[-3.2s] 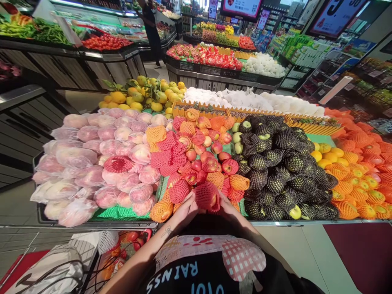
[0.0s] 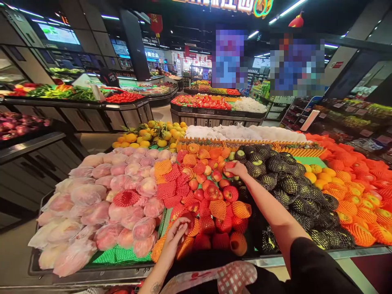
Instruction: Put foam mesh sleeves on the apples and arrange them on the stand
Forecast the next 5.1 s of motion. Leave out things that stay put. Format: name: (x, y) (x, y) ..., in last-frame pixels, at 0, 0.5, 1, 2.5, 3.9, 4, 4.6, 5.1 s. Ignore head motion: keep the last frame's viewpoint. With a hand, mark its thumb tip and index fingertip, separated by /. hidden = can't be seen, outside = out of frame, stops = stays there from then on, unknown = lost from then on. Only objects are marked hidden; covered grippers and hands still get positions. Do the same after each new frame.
red foam mesh sleeve: hidden hidden hidden (209, 230) (190, 230) (187, 230) (192, 231) (212, 237)
red-yellow apple: hidden hidden hidden hidden hidden hidden (216, 169) (212, 200)
left hand: (187, 224)/(189, 223) (181, 222)/(183, 223) (203, 220)/(205, 223) (212, 224)/(211, 214) (186, 231)/(189, 222) (180, 231)/(185, 223) (187, 231)/(185, 233) (218, 234)/(216, 238)
right hand: (225, 170)/(235, 166) (220, 178)/(225, 173) (218, 202)/(226, 201) (217, 235)/(218, 223) (213, 188)/(212, 186) (215, 177)/(213, 175) (212, 172)/(216, 164) (218, 192)/(204, 201)

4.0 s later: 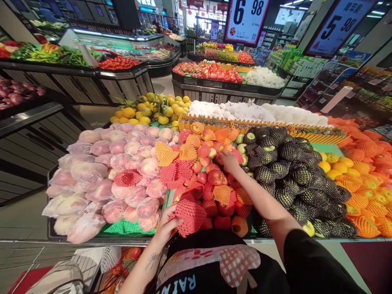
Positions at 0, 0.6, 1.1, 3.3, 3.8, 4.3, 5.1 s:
red foam mesh sleeve: (190, 216) (195, 218) (216, 225) (213, 213) (212, 216) (208, 210) (209, 207)
red-yellow apple: hidden (222, 154) (218, 188) (214, 213) (214, 214) (208, 211) (215, 219)
left hand: (183, 218)/(188, 209) (189, 218)/(188, 220) (222, 224)/(219, 226) (205, 205)/(208, 195) (206, 205)/(211, 201) (200, 202)/(201, 194) (204, 203)/(204, 207)
right hand: (220, 162)/(219, 159) (218, 157)/(222, 148) (224, 180)/(208, 188) (212, 194)/(215, 196) (208, 193)/(212, 197) (217, 210)/(207, 203) (222, 230)/(212, 203)

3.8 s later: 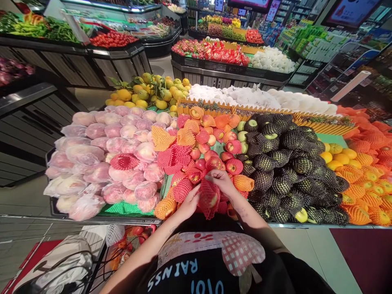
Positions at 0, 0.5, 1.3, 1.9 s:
red foam mesh sleeve: (208, 200) (204, 195) stops
left hand: (202, 190)/(207, 186) (196, 187)/(198, 180) (200, 188)/(200, 192) (208, 210)/(204, 181)
right hand: (204, 179)/(208, 182) (212, 194)/(203, 188) (217, 214)/(208, 189) (213, 192)/(213, 181)

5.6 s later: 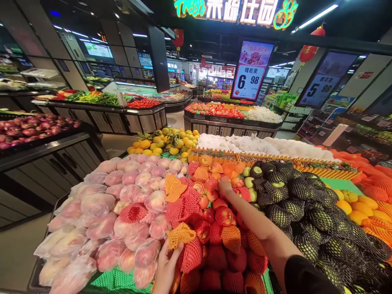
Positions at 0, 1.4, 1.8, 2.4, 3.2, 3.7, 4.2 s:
orange foam mesh sleeve: (180, 235) outside outside outside (235, 283) outside outside
red-green apple: hidden (230, 243) (227, 252) (220, 267) (209, 257) (218, 258) (222, 260)
left hand: (181, 241)/(180, 232) (229, 281)/(228, 291) (217, 270)/(220, 273) unknown
right hand: (215, 187)/(217, 183) (234, 260)/(227, 240) unknown

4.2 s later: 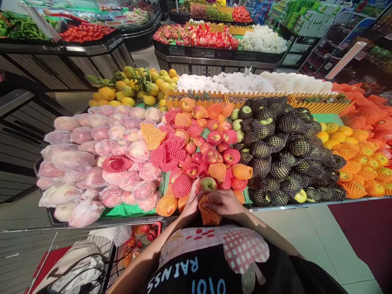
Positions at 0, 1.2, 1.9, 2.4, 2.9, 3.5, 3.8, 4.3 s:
orange foam mesh sleeve: (209, 212) (204, 193) (209, 196) (214, 193) (219, 190) (206, 198) (213, 190) (206, 187)
red-green apple: (208, 185) (204, 193) (209, 196) (214, 193) (219, 189) (207, 201) (214, 190) (203, 186)
left hand: (202, 190)/(203, 178) (203, 201)/(203, 184) (206, 201)/(207, 184) (204, 201)/(202, 202) (204, 195)/(204, 195) (199, 188)/(194, 182) (204, 198)/(200, 189) (198, 191)/(196, 186)
right hand: (203, 204)/(202, 203) (215, 190)/(214, 192) (214, 202)/(208, 185) (220, 195)/(217, 181) (220, 193)/(217, 178) (210, 213)/(205, 187) (219, 192)/(213, 180) (219, 198)/(212, 181)

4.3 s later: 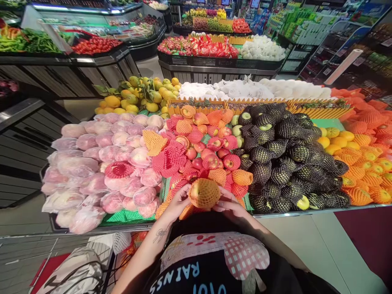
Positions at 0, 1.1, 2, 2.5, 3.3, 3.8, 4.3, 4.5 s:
orange foam mesh sleeve: (206, 194) (196, 195) (204, 130) (208, 132) stops
red-green apple: (202, 193) (193, 196) (202, 130) (207, 132) stops
orange foam mesh sleeve: (154, 142) (154, 142) (154, 142) (154, 142) (153, 139) (217, 197) (221, 195) (222, 192)
left hand: (197, 197)/(196, 192) (191, 202)/(191, 185) (174, 184)/(173, 174) (167, 172)/(168, 166) (153, 143)/(153, 144) (207, 193)/(213, 190) (211, 186)/(210, 186) (214, 191)/(214, 196)
right hand: (219, 204)/(212, 187) (211, 189)/(210, 188) (204, 139)/(209, 129) (215, 136)/(213, 128) (219, 185)/(219, 179) (217, 189)/(214, 180) (224, 196)/(229, 194) (223, 204)/(227, 199)

